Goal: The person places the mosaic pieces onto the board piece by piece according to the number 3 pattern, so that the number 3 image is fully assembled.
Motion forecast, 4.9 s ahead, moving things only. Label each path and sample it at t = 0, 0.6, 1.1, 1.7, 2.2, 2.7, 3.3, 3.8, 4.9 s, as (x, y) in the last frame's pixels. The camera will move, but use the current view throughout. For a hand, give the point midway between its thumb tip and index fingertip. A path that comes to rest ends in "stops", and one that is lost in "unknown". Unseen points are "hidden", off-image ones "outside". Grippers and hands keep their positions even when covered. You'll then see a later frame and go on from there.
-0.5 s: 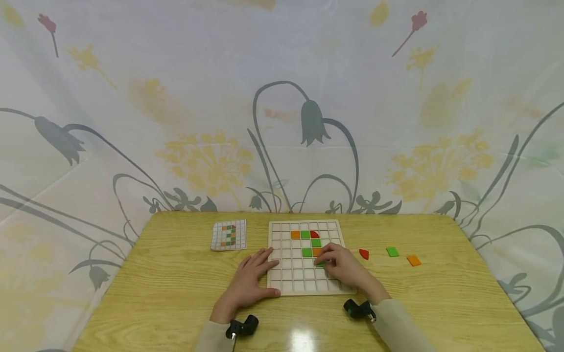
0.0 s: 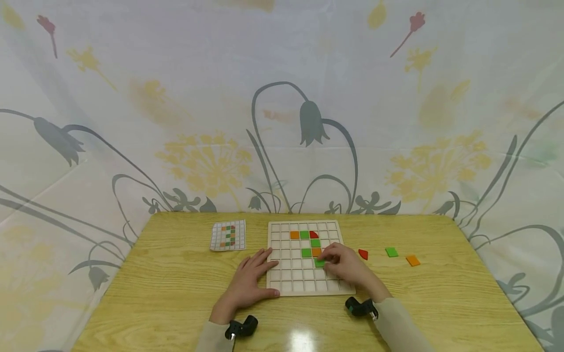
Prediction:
right hand: (323, 263) (323, 263) (322, 263) (322, 263) (322, 261) (325, 257) (336, 253) (350, 250) (361, 252)

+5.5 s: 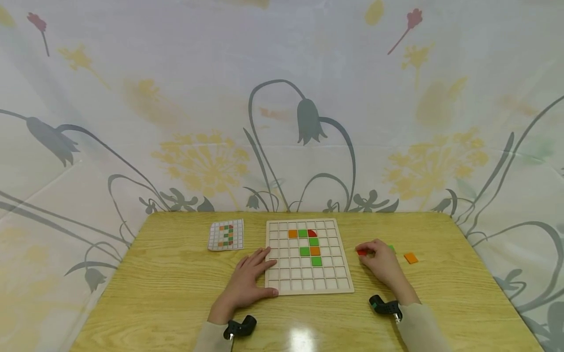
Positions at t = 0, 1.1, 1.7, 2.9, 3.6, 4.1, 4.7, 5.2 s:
red quarter-circle tile: (362, 252) (363, 252) (363, 251) (355, 254) (336, 264) (325, 268) (321, 273) (319, 273)
right hand: (360, 252) (361, 252) (361, 250) (351, 255) (332, 265) (323, 269) stops

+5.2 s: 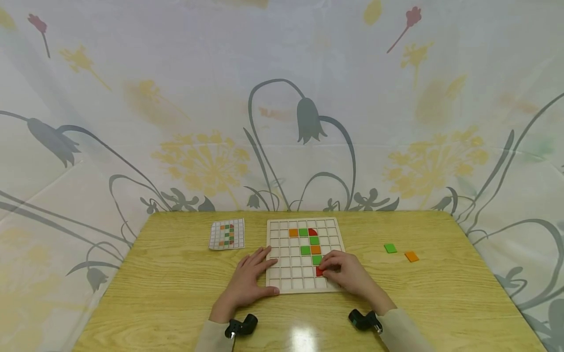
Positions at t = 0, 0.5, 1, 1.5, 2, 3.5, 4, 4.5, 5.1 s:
right hand: (322, 271) (321, 271) (321, 271) (320, 271) (322, 267) (362, 251) (382, 244) (388, 242) (387, 248)

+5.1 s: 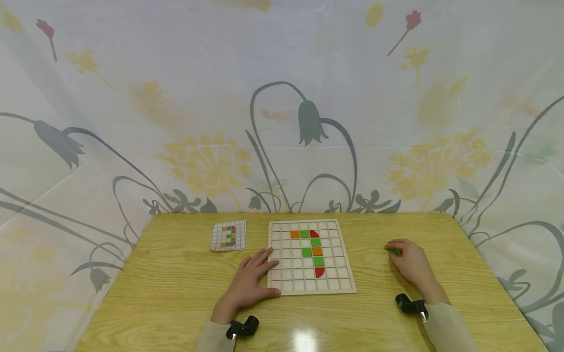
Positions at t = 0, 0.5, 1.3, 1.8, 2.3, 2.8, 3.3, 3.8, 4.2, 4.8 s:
green square tile: (393, 251) (392, 251) (367, 255) (349, 261) (335, 266) (319, 268) (312, 271) stops
right hand: (388, 250) (387, 250) (363, 252) (345, 259) (332, 264) (317, 268) (309, 272) stops

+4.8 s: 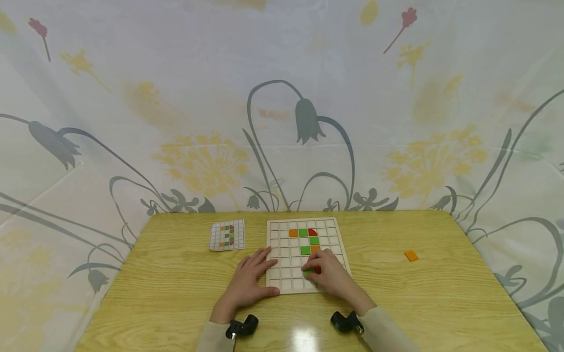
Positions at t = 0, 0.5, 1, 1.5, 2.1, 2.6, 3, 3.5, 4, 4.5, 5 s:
orange square tile: (411, 255) (411, 255) (411, 255) (411, 255) (411, 255) (414, 254) (411, 255) (410, 256) (408, 256) (403, 255) (393, 255)
right hand: (306, 273) (311, 268) (331, 258) (359, 251) (394, 248) (402, 251) (408, 253) (407, 254) (404, 254) (400, 254) (389, 254)

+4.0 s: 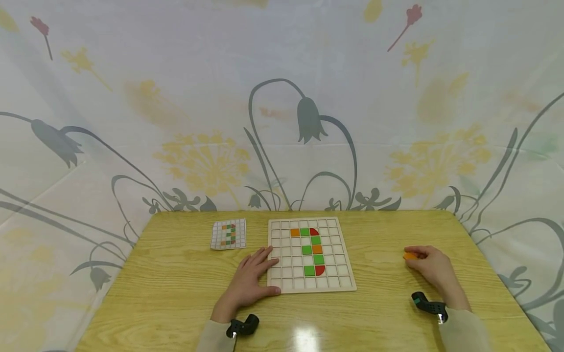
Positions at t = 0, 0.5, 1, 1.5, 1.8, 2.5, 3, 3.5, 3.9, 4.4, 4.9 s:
orange square tile: (411, 256) (405, 256) (395, 256) (384, 256) (374, 258) (345, 264) (326, 268) (312, 271) (304, 272) (299, 271) hidden
right hand: (406, 255) (402, 255) (391, 254) (380, 255) (371, 256) (341, 263) (325, 268) (311, 271) (303, 272) (299, 271) unknown

